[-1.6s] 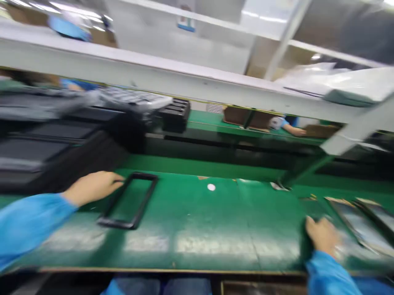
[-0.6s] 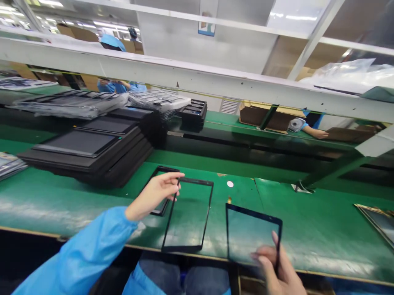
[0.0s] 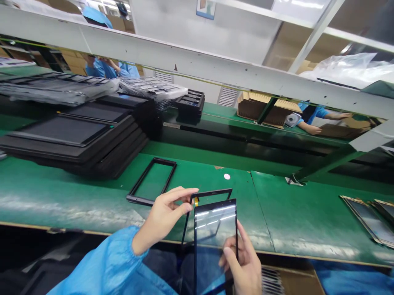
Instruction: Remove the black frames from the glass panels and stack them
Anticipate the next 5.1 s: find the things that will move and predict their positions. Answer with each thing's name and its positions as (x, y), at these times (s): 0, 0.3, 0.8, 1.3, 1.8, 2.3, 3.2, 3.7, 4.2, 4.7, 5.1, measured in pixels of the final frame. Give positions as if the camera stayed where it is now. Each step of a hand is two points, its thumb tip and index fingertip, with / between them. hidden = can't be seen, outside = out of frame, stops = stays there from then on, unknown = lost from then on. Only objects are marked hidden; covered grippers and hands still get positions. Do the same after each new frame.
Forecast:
black plastic frame: (206, 223) (207, 211) (209, 209) (208, 221) (209, 221) (213, 249) (212, 248) (207, 262) (206, 261) (204, 245) (197, 248)
glass touch panel: (215, 248) (219, 252) (223, 251) (225, 250) (226, 249) (216, 250) (212, 246) (210, 257) (209, 256) (208, 240) (205, 242)
left hand: (192, 204)/(198, 191) (190, 206)/(202, 198) (191, 211)/(204, 203) (195, 217)/(205, 204) (196, 219)/(205, 206) (197, 217)/(201, 200) (196, 211)/(198, 196) (196, 227)/(201, 211) (195, 229)/(203, 214) (192, 217)/(194, 205) (191, 215)/(189, 205)
right hand: (226, 243)/(236, 222) (230, 248)/(236, 225) (233, 250)/(239, 225) (233, 250)/(239, 225) (232, 249)/(238, 225) (227, 245)/(240, 223) (222, 244)/(234, 222) (238, 220)/(232, 214) (231, 223)/(227, 221) (247, 229)/(237, 237) (250, 227)/(240, 243)

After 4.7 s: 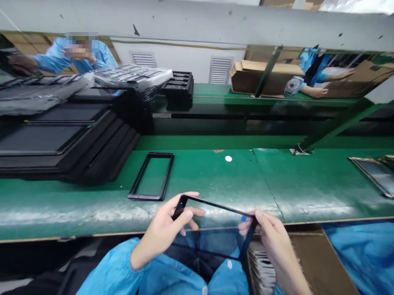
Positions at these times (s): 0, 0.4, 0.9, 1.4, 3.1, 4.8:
black plastic frame: (213, 227) (210, 230) (212, 229) (212, 239) (217, 228) (231, 228)
glass touch panel: (213, 227) (210, 230) (212, 229) (212, 239) (217, 228) (231, 228)
left hand: (192, 208)/(194, 195) (191, 206)/(189, 195) (190, 207)/(188, 193) (209, 216)/(215, 218) (195, 208)/(191, 195) (212, 268)/(218, 222)
right hand: (252, 209)/(243, 217) (255, 207)/(246, 224) (258, 211)/(247, 211) (252, 223)/(249, 217) (260, 212)/(253, 200) (241, 227)/(255, 203)

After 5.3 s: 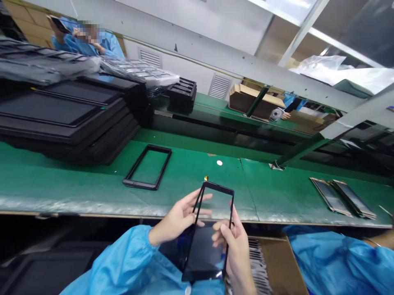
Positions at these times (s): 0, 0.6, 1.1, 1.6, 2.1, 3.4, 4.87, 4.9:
black plastic frame: (209, 232) (220, 211) (224, 209) (216, 209) (211, 208) (204, 214) (198, 219) (198, 221)
glass touch panel: (209, 232) (220, 211) (224, 209) (216, 209) (211, 208) (204, 214) (198, 219) (198, 220)
left hand: (204, 215)/(207, 188) (194, 200)/(198, 201) (193, 193)/(199, 195) (204, 193)/(208, 191) (199, 195)/(205, 187) (189, 194)/(187, 178) (187, 198)/(191, 182) (189, 200)/(196, 186)
right hand: (221, 222)/(231, 203) (223, 219)/(227, 209) (224, 219)/(227, 213) (215, 219)/(217, 215) (213, 217)/(214, 212) (219, 213)/(217, 197) (225, 207)/(223, 204) (223, 208)/(221, 204)

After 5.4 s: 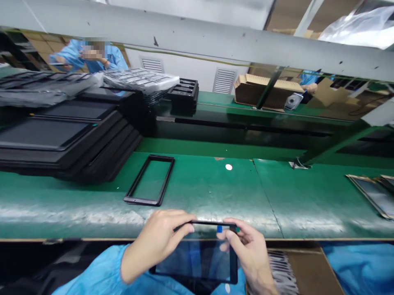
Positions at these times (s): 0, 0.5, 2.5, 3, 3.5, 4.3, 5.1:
black plastic frame: (196, 252) (194, 254) (44, 135) stops
glass touch panel: (196, 252) (194, 254) (44, 133) stops
black plastic frame: (150, 179) (150, 179) (150, 179) (146, 177) (209, 226) (220, 236) (222, 247)
glass touch panel: hidden hidden (290, 208) (278, 224) (255, 241) (229, 255) (223, 248)
left hand: (195, 226)/(201, 223) (187, 221)/(193, 213) (134, 162)/(134, 156) (146, 151)/(142, 152) (195, 196)/(199, 181) (201, 214)/(207, 200) (203, 216)/(205, 198)
right hand: (223, 228)/(222, 221) (222, 223)/(221, 205) (242, 201)/(241, 194) (263, 239)/(258, 220) (266, 234)/(280, 215) (237, 231)/(244, 211) (233, 230)/(244, 209)

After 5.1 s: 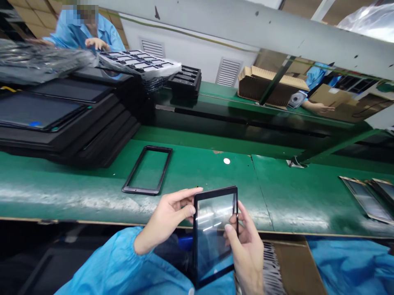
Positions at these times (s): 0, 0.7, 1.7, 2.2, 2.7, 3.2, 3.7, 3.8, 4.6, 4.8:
black plastic frame: (215, 236) (213, 236) (208, 247) (205, 246) (209, 246) (206, 232) (202, 233) (202, 234) (204, 241) (203, 241)
glass touch panel: (216, 237) (214, 237) (213, 244) (214, 243) (216, 244) (212, 229) (212, 229) (212, 229) (203, 238) (205, 239)
left hand: (199, 206)/(202, 189) (198, 205)/(200, 187) (194, 216)/(199, 200) (193, 215)/(196, 201) (198, 224)/(206, 203) (189, 207)/(191, 197) (189, 206)/(187, 195) (189, 206)/(187, 196) (207, 215)/(210, 216) (205, 221)/(215, 217)
right hand: (227, 222)/(239, 203) (225, 222)/(236, 202) (240, 212)/(235, 208) (237, 213)/(233, 209) (225, 216)/(222, 209) (250, 213)/(239, 223) (251, 215)/(240, 222) (249, 215)/(240, 223) (239, 226)/(238, 221) (231, 226)/(228, 217)

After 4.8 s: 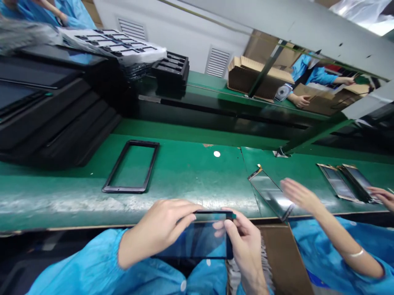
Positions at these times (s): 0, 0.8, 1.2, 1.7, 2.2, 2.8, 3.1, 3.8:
black plastic frame: (194, 235) (198, 244) (200, 240) (202, 222) (199, 232) (213, 207) (211, 214) (213, 214)
glass touch panel: (194, 235) (198, 244) (200, 240) (202, 222) (199, 232) (213, 207) (211, 214) (213, 214)
left hand: (195, 216)/(205, 211) (191, 210)/(195, 204) (198, 234)/(206, 209) (184, 204)/(180, 190) (185, 209)/(195, 201) (194, 216)/(194, 197) (192, 222)/(197, 210) (190, 244)/(201, 210)
right hand: (221, 219)/(218, 210) (229, 208)/(219, 213) (205, 217)/(202, 214) (236, 211)/(237, 200) (234, 217)/(235, 210) (217, 205)/(229, 189) (219, 208)/(229, 187) (222, 208)/(238, 189)

